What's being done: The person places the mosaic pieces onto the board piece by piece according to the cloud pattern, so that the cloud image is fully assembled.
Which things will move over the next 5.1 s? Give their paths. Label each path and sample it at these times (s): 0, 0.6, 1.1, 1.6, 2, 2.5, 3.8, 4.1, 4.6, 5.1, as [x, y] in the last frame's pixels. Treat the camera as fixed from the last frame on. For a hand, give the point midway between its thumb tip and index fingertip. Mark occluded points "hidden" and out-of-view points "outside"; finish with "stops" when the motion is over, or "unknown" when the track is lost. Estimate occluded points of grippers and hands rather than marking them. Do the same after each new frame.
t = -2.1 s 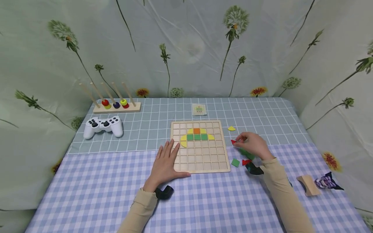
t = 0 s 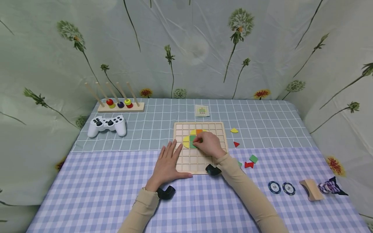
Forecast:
green square tile: [240, 164] [240, 164] [238, 164] [238, 164] [227, 154] [202, 146] stops
green square tile: [254, 159] [254, 159] [254, 159] [254, 159] [254, 159] [254, 159] [254, 159] [254, 157] [254, 157] [225, 146]
right hand: [191, 145] [218, 148] [236, 164] [236, 166] [226, 157] [203, 146] [246, 152] [253, 159] [251, 158] [223, 149]

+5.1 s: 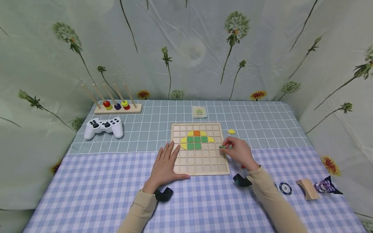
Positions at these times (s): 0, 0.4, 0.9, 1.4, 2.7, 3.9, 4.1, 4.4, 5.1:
green square tile: [223, 147] [205, 146] stops
yellow quarter-circle tile: [231, 131] [231, 131] [231, 131] [231, 131] [230, 131] [213, 144] stops
right hand: [221, 150] [205, 146] [204, 145] [209, 142] [229, 132] [211, 144] stops

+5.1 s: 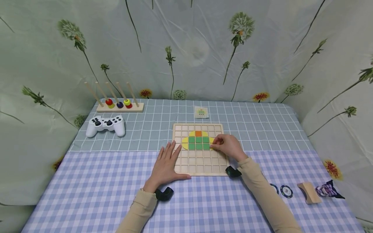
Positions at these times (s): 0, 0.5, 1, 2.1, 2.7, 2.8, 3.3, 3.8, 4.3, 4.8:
red triangle tile: hidden hidden [236, 146] [197, 152] [192, 155] stops
red triangle tile: [245, 167] [245, 167] [245, 167] [245, 167] [245, 167] [245, 167] [245, 167] [246, 166] [243, 164] [231, 158]
right hand: [211, 147] [229, 143] [234, 148] [196, 152] [191, 155] [193, 155] [233, 157] [243, 169] [240, 168] [229, 161]

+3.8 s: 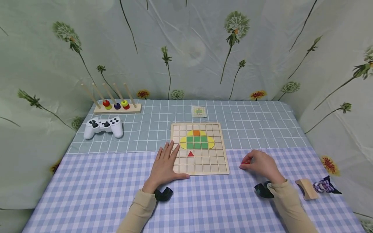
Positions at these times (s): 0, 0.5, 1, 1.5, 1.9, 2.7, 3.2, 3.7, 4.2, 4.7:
red triangle tile: [244, 164] [241, 163] [228, 157] [201, 153] [197, 154] stops
red triangle tile: [248, 165] [248, 165] [248, 165] [248, 165] [248, 165] [248, 165] [248, 165] [247, 164] [247, 165] [237, 159]
right hand: [241, 167] [238, 167] [227, 160] [199, 155] [195, 154] [218, 152] [243, 158] [244, 166] [245, 168] [236, 162]

